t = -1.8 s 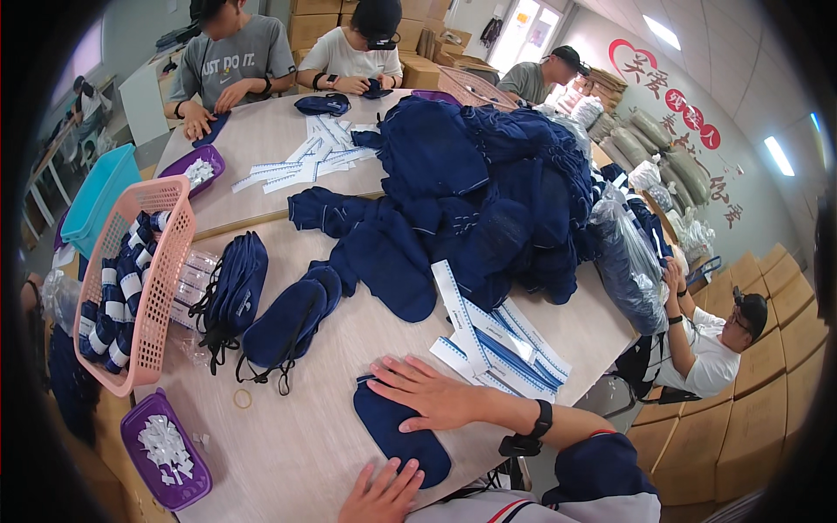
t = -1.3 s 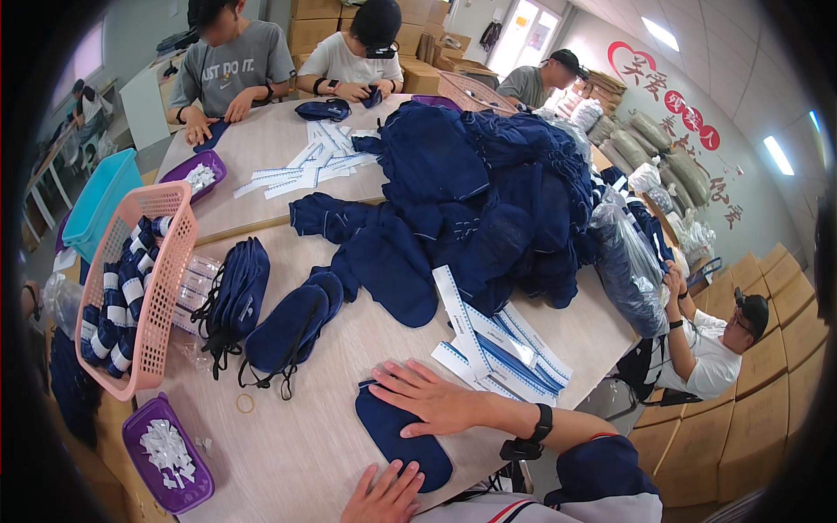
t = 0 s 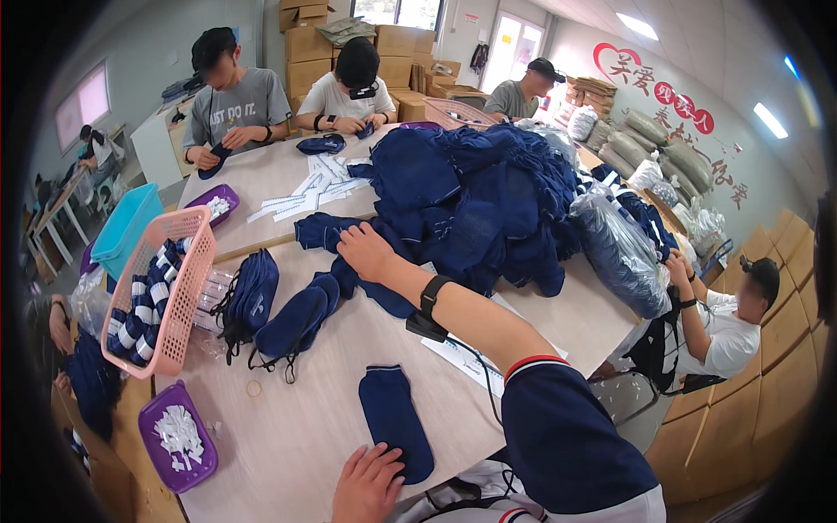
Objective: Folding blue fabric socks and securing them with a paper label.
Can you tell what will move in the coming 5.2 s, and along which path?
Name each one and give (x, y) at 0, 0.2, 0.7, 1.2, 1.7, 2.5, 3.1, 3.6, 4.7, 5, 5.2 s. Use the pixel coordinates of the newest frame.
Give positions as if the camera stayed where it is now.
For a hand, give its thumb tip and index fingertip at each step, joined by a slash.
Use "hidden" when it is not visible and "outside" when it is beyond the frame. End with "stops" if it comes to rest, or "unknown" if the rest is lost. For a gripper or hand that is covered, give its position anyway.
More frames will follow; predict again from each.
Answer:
navy blue sock: (382, 285) (384, 285) (412, 382) (429, 483) (435, 490) (459, 471) (433, 453) (424, 465) (459, 476) hidden hidden
left hand: (401, 478)/(401, 466) (399, 480)/(398, 466) (413, 452)/(346, 408) (428, 477)/(414, 477) (439, 485)/(410, 490) (447, 461)/(443, 457) (430, 450)/(426, 451) (413, 458)/(418, 446) (455, 512)/(469, 501) (488, 504)/(488, 499) (497, 462)/(488, 446)
right hand: (357, 260)/(345, 248) (360, 261)/(354, 257) (437, 374)/(446, 346) (463, 505)/(461, 490) (457, 477)/(426, 462) (463, 479)/(465, 474) (445, 448)/(447, 439) (446, 473)/(449, 458) (503, 521)/(502, 508) (510, 488)/(515, 472) (520, 466)/(526, 448)

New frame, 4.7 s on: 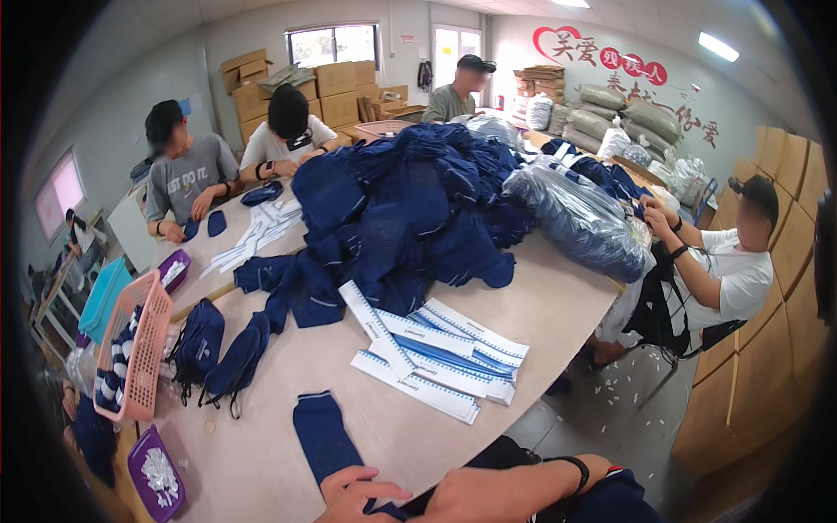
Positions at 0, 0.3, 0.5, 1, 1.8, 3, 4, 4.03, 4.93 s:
navy blue sock: (327, 445) (327, 445) (327, 445) (327, 445) (327, 445) (327, 445) (327, 445) (327, 445) (351, 462)
navy blue sock: (386, 507) hidden hidden hidden (369, 455) (351, 439) (344, 444) (346, 442) (354, 458)
left hand: outside outside (429, 491)/(409, 474) (415, 506)/(354, 456) outside/(390, 497) (334, 516)/(325, 511) (359, 515)/(357, 508) (359, 516)/(357, 509) (370, 480)/(350, 446)
right hand: outside (449, 521)/(454, 503) (453, 497)/(455, 475) (440, 498)/(439, 477) (317, 423)/(316, 340) (311, 373)/(313, 370) (317, 382)/(319, 376) (318, 384)/(318, 378) (314, 426)/(313, 405)

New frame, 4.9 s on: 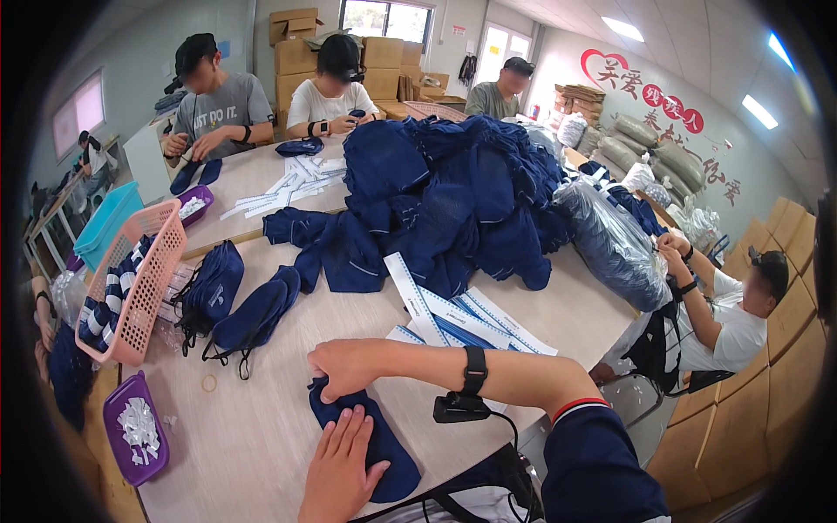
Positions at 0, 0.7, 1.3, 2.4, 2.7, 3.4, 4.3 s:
navy blue sock: (369, 442) (369, 439) (379, 459) (376, 461) (388, 478) (366, 370) (372, 349)
navy blue sock: (369, 438) (368, 435) (383, 455) (380, 459) (392, 477) (368, 369) (372, 349)
navy satin eye mask: (249, 315) (249, 315) (249, 315) (249, 315) (249, 315) (249, 315) (349, 465)
left hand: (383, 463)/(369, 425) (389, 469)/(369, 423) (395, 498)/(374, 465) (382, 518)/(354, 480) (313, 506)/(309, 500) (322, 507)/(314, 499) (303, 465)/(300, 436)
right hand: (330, 399)/(330, 377) (335, 394)/(330, 381) (402, 468)/(374, 459) (411, 503)/(395, 497) (422, 477)/(400, 476) (362, 383)/(333, 350) (383, 442)/(361, 449)

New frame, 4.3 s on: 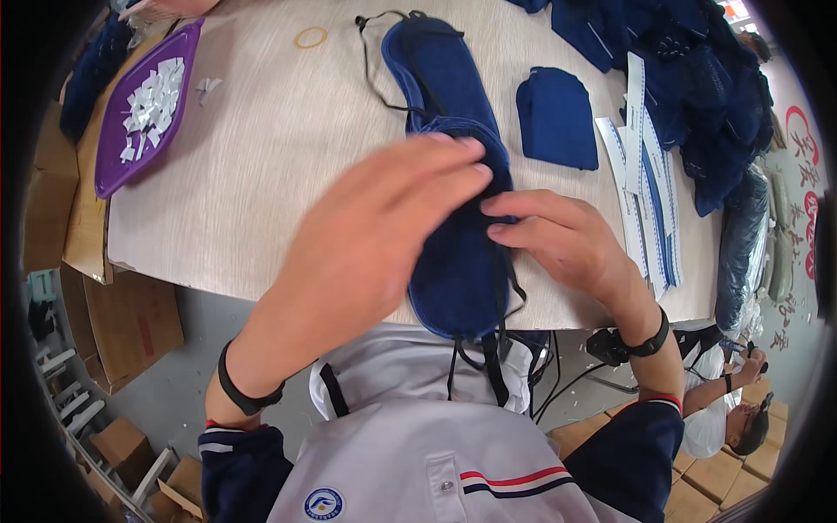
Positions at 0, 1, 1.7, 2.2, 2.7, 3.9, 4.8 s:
navy blue sock: (557, 118) (557, 118) (557, 118) (557, 118) (557, 118) (617, 127) (487, 210)
navy blue sock: (557, 118) (557, 118) (557, 118) (557, 118) (557, 118) (617, 127) (487, 210)
navy satin eye mask: (460, 242) (471, 240) (479, 231) (486, 241) (486, 245) (491, 209) (491, 209)
left hand: (409, 211)/(448, 161) (423, 173)/(463, 111) (433, 221)/(498, 160) (484, 274)/(488, 141) (476, 270)/(515, 174) (448, 320)/(512, 256) (437, 372)/(501, 322)
right hand: (520, 237)/(500, 231) (493, 215)/(504, 180) (478, 447)/(442, 406) (474, 468)/(435, 405) (486, 205)/(518, 220) (631, 139)/(607, 95) (495, 182)/(468, 136)

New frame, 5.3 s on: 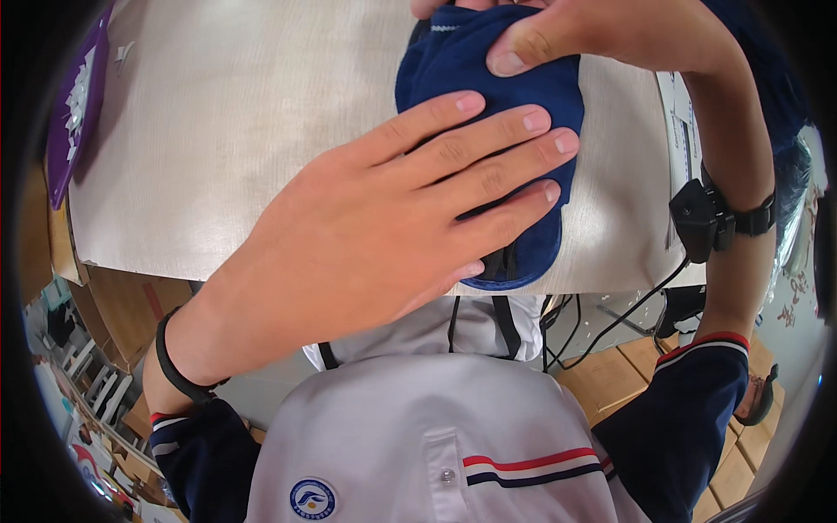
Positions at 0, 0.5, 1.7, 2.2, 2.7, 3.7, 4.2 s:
navy satin eye mask: (521, 248) (517, 249) (497, 139) (496, 153) (495, 207) (510, 203) (528, 223)
left hand: (438, 269)/(540, 190) (476, 269)/(538, 203) (454, 267)/(549, 211) (434, 245)/(527, 218) (515, 199)/(533, 174) (456, 207)/(500, 222) (485, 262)/(499, 265)
right hand: (509, 61)/(450, 1) (537, 74)/(530, 40) (551, 117)/(527, 85) (533, 140)/(531, 131) (562, 176)/(540, 169) (525, 234)/(515, 215) (528, 229)/(523, 201)

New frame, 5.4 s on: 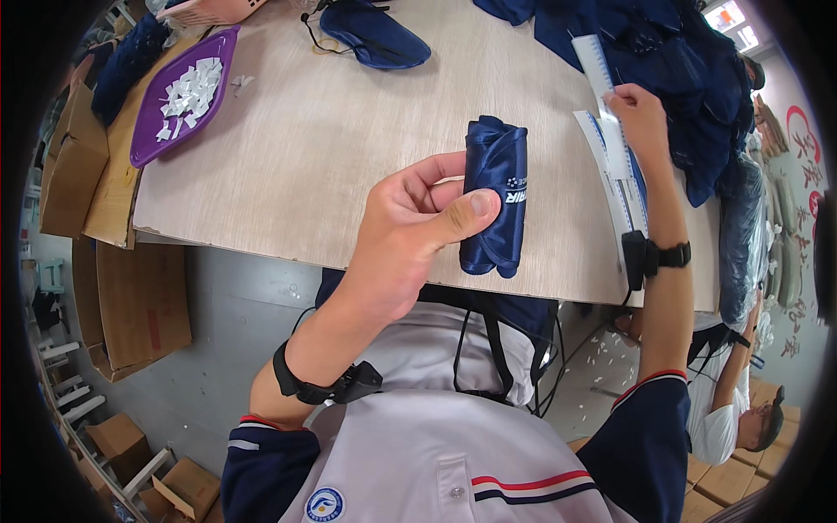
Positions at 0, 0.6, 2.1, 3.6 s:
navy satin eye mask: (494, 196) (502, 194) (550, 168) (611, 230)
white and blue paper label: (604, 98) (613, 148) (496, 181) (561, 272)
white and blue paper label: hidden (598, 80) (531, 110) (531, 110)
left hand: (491, 194)/(493, 165) (498, 185)/(504, 162) (510, 193)/(522, 152) (555, 250)/(563, 217)
right hand: (606, 100)/(613, 92) (627, 119)/(627, 91) (526, 191)/(532, 144) (582, 292)/(591, 186)

